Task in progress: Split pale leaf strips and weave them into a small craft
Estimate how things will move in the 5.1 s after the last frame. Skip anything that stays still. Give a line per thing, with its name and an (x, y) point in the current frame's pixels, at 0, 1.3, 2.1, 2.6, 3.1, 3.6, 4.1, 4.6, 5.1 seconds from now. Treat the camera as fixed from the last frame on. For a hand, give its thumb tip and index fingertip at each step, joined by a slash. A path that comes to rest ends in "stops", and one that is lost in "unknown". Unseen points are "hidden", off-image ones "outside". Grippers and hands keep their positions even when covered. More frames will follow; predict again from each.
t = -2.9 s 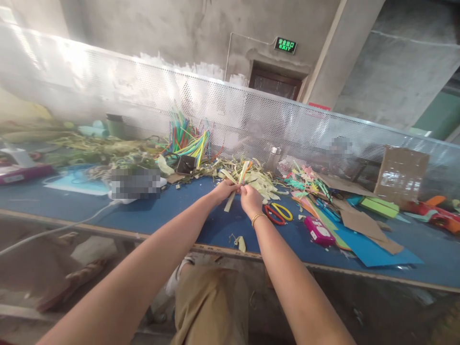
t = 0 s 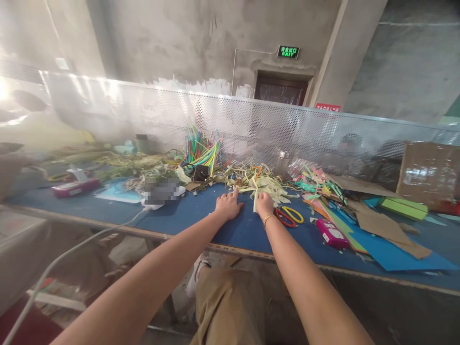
left hand: (243, 204)/(238, 188) (252, 188)/(249, 191) (252, 189)/(249, 189) (252, 190)/(250, 189) (251, 190)/(252, 193) (252, 192)/(253, 195) (253, 191)/(252, 195) (257, 190)/(254, 191) (253, 188)/(250, 188)
right hand: (262, 194)/(258, 198) (252, 193)/(250, 195) (251, 192)/(250, 195) (257, 191)/(255, 193) (255, 192)/(254, 193) stops

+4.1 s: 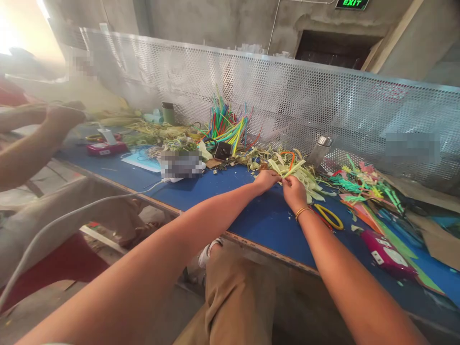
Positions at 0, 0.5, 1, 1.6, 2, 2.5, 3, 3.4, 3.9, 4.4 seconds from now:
left hand: (281, 180)/(279, 184) (287, 179)/(283, 180) (283, 176)/(278, 176) (279, 177)/(277, 175) (288, 177)/(280, 184) (283, 176)/(282, 172) (279, 173)/(277, 170) (277, 171)/(276, 169) (280, 173)/(280, 171) (288, 176)/(286, 173)

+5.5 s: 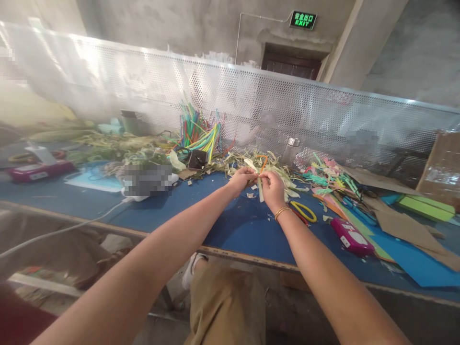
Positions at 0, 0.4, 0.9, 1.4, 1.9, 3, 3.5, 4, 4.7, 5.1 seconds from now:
left hand: (260, 175)/(254, 175) (257, 175)/(254, 176) (258, 174)/(257, 176) (259, 176)/(257, 176) (258, 179)/(256, 176) (257, 174)/(254, 175) (255, 176)/(252, 176) (258, 178)/(254, 178) (257, 177)/(258, 177) (259, 185)/(258, 182)

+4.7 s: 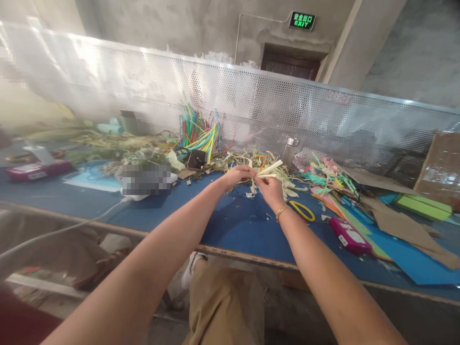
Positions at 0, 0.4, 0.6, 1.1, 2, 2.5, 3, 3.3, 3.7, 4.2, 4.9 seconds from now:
left hand: (256, 177)/(257, 177) (258, 185)/(257, 181) (256, 187)/(257, 184) (255, 177)/(255, 171) (259, 174)/(255, 174) (254, 171)/(250, 170) (257, 174)/(254, 171) (257, 174)/(255, 172) (261, 176)/(258, 180) (262, 180)/(258, 178) (258, 178)/(256, 174)
right hand: (255, 178)/(256, 185) (254, 181)/(259, 187) (253, 183)/(256, 180) (260, 177)/(263, 176) (262, 173)/(261, 173) (259, 176)/(256, 172) (260, 174)/(257, 174) (261, 174)/(258, 176) (263, 174)/(263, 179) (269, 170)/(261, 172) (258, 177)/(258, 182)

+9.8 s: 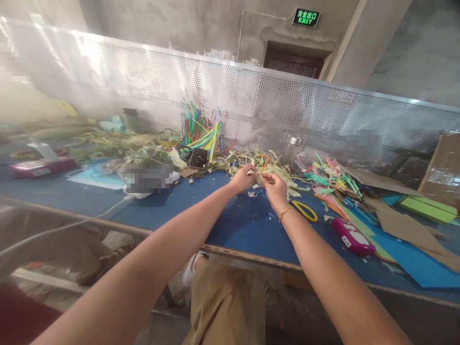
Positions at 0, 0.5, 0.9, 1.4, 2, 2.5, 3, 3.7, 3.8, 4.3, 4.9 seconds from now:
left hand: (258, 176)/(256, 174) (259, 180)/(260, 179) (260, 181)/(262, 180) (267, 186)/(267, 187) (265, 180)/(260, 179) (263, 179)/(256, 177) (263, 176)/(258, 175) (258, 180)/(261, 178) (260, 180)/(261, 180) (259, 183)/(257, 187) (257, 173)/(256, 176)
right hand: (261, 178)/(262, 177) (261, 178)/(264, 176) (263, 177)/(265, 180) (277, 174)/(277, 179) (265, 175)/(262, 178) (266, 177)/(264, 178) (270, 176)/(269, 176) (259, 177)/(268, 169) (261, 175)/(267, 170) (259, 176)/(254, 176) (259, 176)/(263, 174)

